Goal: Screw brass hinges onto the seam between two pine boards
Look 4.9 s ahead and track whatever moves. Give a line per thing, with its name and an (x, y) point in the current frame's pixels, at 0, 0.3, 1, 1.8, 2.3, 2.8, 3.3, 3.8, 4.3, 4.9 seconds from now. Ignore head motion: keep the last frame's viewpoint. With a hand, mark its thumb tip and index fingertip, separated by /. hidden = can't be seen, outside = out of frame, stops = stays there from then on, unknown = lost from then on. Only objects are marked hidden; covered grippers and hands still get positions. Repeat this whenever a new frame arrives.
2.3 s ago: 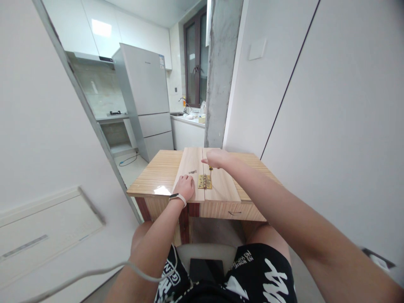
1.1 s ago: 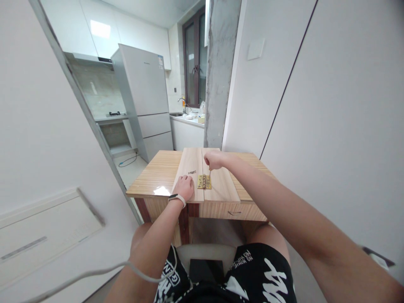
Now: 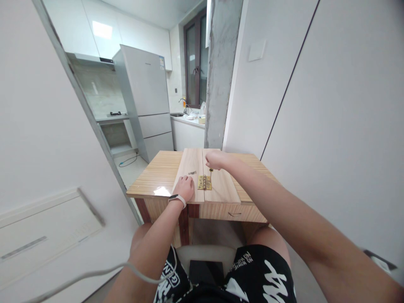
yellow and black screwdriver: (211, 169) (211, 169) (211, 169) (213, 170) (213, 172) (215, 165) (214, 162) (217, 173) (202, 163) (193, 165)
right hand: (208, 167)/(211, 166) (212, 171)/(209, 167) (212, 172)/(210, 166) (205, 166)/(211, 163) (213, 174)/(209, 168) (217, 166)/(217, 162) (216, 164)/(218, 166) (218, 178)/(220, 178) (201, 169)/(202, 168) (195, 170)/(195, 170)

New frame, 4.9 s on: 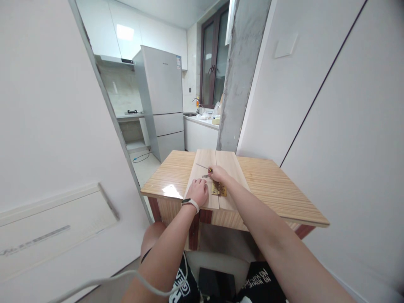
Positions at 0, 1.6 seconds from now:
yellow and black screwdriver: (208, 169) (228, 173)
right hand: (209, 175)/(210, 174) (222, 177)/(224, 177)

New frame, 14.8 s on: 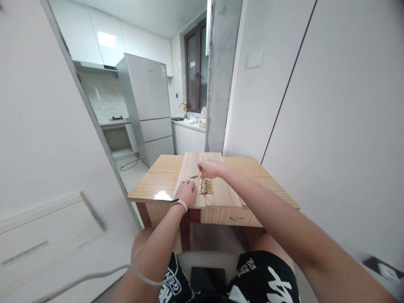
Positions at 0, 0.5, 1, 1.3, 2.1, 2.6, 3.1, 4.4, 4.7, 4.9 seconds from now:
right hand: (201, 179)/(201, 172) (202, 175)/(202, 174) (198, 171)/(205, 170) (204, 177)/(201, 175) (205, 177)/(201, 174) (200, 173)/(203, 172) (198, 172)/(205, 170) (195, 175)/(202, 171) (201, 173)/(202, 172) (203, 177)/(200, 174)

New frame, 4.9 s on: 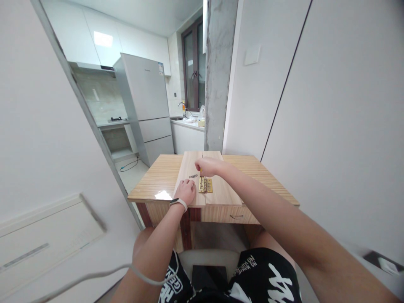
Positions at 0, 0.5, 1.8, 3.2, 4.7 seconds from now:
yellow and black screwdriver: (201, 173) (203, 174) (203, 175) (202, 174) (230, 188)
right hand: (202, 176)/(199, 173) (197, 170)/(202, 169) (196, 171)/(202, 170) (201, 174)/(200, 171) (233, 190)/(231, 188)

